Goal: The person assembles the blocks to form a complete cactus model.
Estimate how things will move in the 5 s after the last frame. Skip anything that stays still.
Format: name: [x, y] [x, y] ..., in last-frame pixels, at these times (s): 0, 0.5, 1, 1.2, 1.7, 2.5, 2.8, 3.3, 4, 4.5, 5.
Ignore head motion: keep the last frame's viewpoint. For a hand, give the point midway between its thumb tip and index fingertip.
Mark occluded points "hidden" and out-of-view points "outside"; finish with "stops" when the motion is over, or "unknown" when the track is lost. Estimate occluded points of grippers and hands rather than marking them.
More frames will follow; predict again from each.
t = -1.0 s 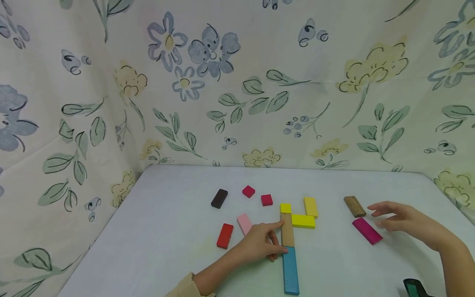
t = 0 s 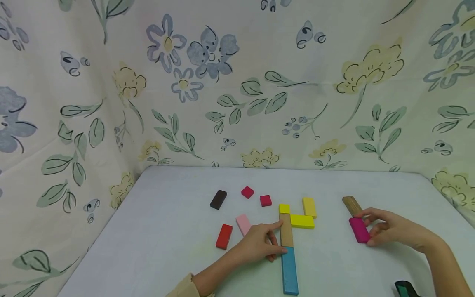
magenta rectangular block: [360, 230] [359, 230] [357, 229] [353, 225] [348, 219] [334, 204] [327, 199] [317, 191] [313, 188] stops
left hand: [286, 237] [286, 237] [286, 237] [286, 235] [291, 239] [291, 245] stops
right hand: [365, 230] [364, 231] [360, 229] [357, 227] [350, 220] [335, 206] [328, 201] [317, 192] [313, 189] stops

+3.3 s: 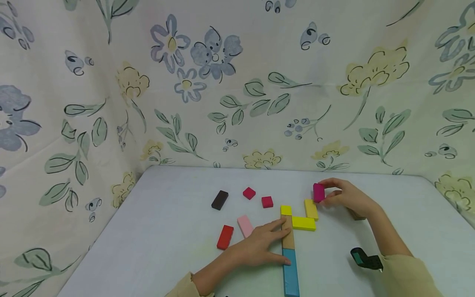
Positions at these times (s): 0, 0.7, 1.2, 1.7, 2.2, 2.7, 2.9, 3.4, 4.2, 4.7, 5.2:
magenta rectangular block: [319, 193] [315, 190] [314, 190] [312, 190] [310, 191] stops
right hand: [319, 194] [315, 190] [315, 188] [314, 189] [310, 190] [310, 191] [309, 192] [309, 192] [309, 192] [308, 192] [317, 187]

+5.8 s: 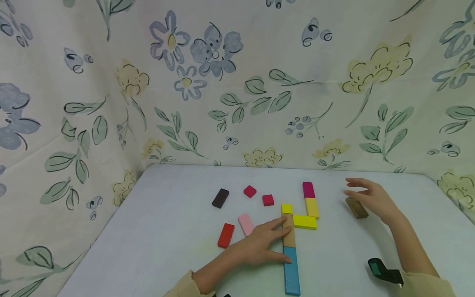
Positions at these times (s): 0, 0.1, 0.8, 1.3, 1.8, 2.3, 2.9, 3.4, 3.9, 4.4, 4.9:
brown wood-grain block: [357, 208] [357, 208] [356, 207] [353, 207] [351, 207] [346, 203] [330, 196] [316, 191] [301, 190] [292, 189] [286, 190]
right hand: [347, 186] [350, 189] [354, 203] [355, 208] [352, 208] [346, 204] [329, 197] [314, 193] [300, 192] [290, 191] [283, 191]

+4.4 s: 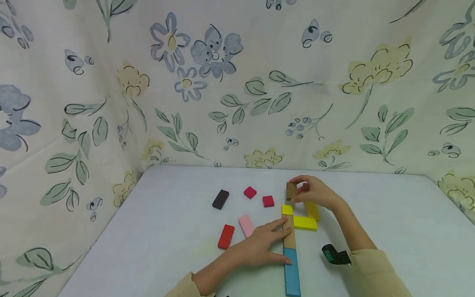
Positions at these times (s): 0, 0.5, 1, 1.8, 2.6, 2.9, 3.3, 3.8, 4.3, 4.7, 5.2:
right hand: [290, 192] [284, 192] [283, 192] [282, 189] [282, 193] [282, 195] [282, 196] [284, 194] [292, 192] [303, 195] [309, 204]

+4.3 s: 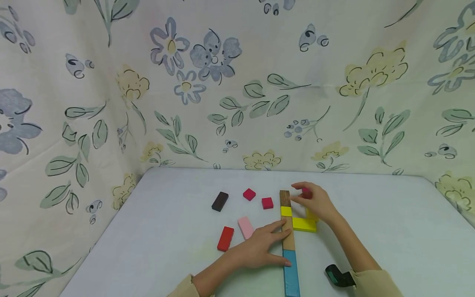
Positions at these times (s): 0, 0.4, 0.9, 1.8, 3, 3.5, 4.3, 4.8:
left hand: [293, 248] [292, 248] [292, 248] [292, 249] [263, 223] [249, 231] [250, 228] [252, 223]
right hand: [291, 193] [302, 197] [308, 205] [307, 212] unknown

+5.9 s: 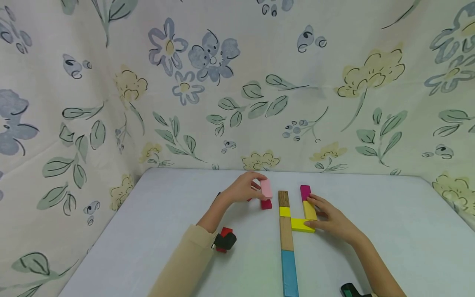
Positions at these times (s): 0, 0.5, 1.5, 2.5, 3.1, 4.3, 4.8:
light pink rectangular block: [266, 189] [273, 181] [276, 181] [282, 183] stops
left hand: [268, 190] [275, 181] [275, 178] [281, 182] [282, 182] [271, 195] [268, 204]

